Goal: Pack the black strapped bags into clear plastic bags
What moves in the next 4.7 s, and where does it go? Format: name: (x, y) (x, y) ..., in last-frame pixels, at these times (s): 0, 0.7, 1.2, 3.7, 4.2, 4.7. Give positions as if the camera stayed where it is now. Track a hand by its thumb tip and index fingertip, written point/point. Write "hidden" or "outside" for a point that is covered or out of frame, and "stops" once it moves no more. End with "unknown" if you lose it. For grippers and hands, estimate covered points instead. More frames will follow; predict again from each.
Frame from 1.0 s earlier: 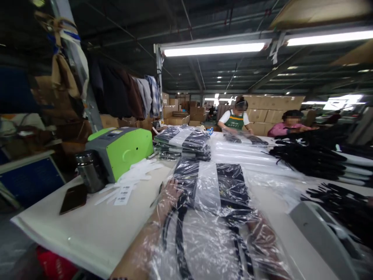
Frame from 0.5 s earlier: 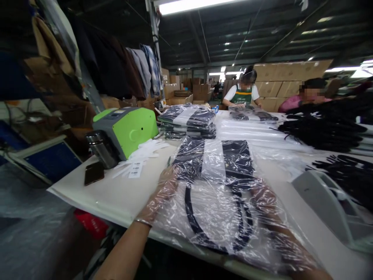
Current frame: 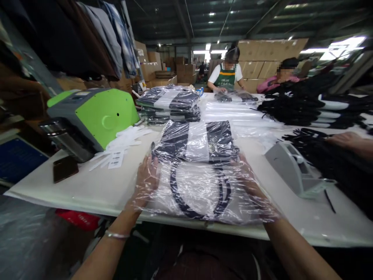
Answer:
left hand: (161, 170)/(160, 159) (205, 228)/(207, 205) (206, 205)/(206, 201) (139, 212)/(122, 199) unknown
right hand: (232, 159)/(236, 154) (211, 212)/(209, 202) (213, 203)/(207, 200) (242, 190)/(241, 185) (257, 186)/(256, 173) unknown

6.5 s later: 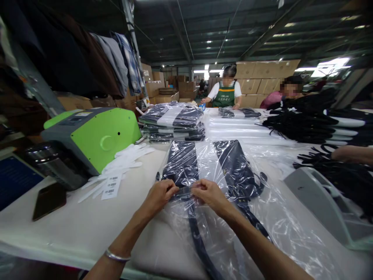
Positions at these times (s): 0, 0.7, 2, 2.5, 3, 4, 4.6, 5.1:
grey tape dispenser: (326, 206) (326, 206) (333, 202) (338, 205) (305, 178) (293, 175) stops
left hand: (177, 187)/(173, 193) (176, 188)/(169, 196) (199, 204)/(202, 192) (200, 205)/(202, 192) (200, 204)/(203, 192) (200, 205)/(205, 192) (202, 207)/(206, 195) (192, 198)/(193, 184)
right hand: (192, 190)/(192, 189) (203, 183)/(203, 188) (368, 208)/(363, 217) outside (320, 194)/(328, 200) (222, 190)/(226, 195) (211, 187)/(217, 175) (225, 178)/(233, 161)

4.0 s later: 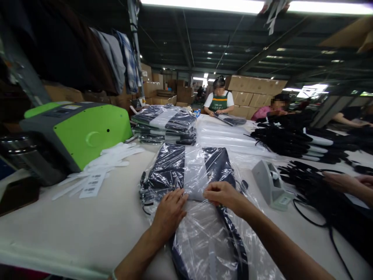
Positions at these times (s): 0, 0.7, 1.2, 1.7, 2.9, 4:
black strapped bag in clear plastic sleeve: (195, 194) (194, 190) (195, 194) (194, 190) (189, 199) (188, 212)
left hand: (183, 208)/(189, 195) (184, 210)/(189, 198) (175, 201)/(178, 187) (155, 174)/(154, 160) (184, 265)/(198, 235) outside
right hand: (204, 194)/(207, 199) (196, 191)/(203, 179) (210, 183)/(219, 167) (228, 186)/(234, 190) outside outside

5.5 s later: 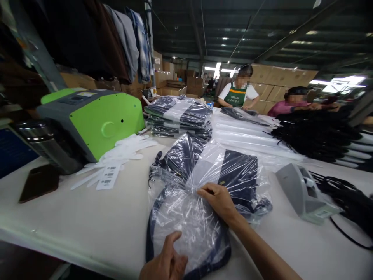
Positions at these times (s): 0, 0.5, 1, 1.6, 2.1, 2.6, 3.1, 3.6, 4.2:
black strapped bag in clear plastic sleeve: (201, 187) (202, 185) (203, 184) (209, 193) (209, 191) (207, 191) (201, 186) (201, 185) (204, 185)
right hand: (199, 190)/(200, 195) (200, 189)/(202, 195) (201, 188)/(204, 193) (247, 237)/(258, 243) (250, 242)/(260, 249) (206, 192)/(210, 198) (200, 192)/(203, 197) (199, 191)/(204, 196) (201, 190)/(204, 194)

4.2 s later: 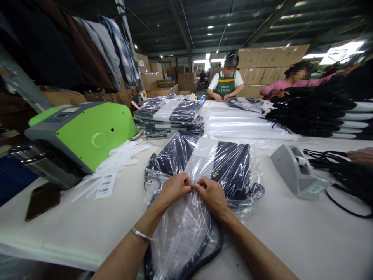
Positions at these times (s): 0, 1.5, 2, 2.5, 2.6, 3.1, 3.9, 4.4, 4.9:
left hand: (191, 187)/(188, 188) (188, 182)/(183, 182) (186, 183)/(184, 182) (186, 183)/(184, 182) (186, 183)/(184, 181) (186, 183)/(184, 181) (187, 188)/(183, 179) (182, 187)/(182, 174) (183, 184)/(181, 172)
right hand: (194, 184)/(198, 188) (321, 169)/(324, 176) (337, 173)/(339, 184) (265, 190)/(270, 199) (236, 192)/(242, 199) (193, 191)/(194, 184) (192, 186)/(197, 162) (204, 176)/(206, 157) (328, 172)/(333, 182)

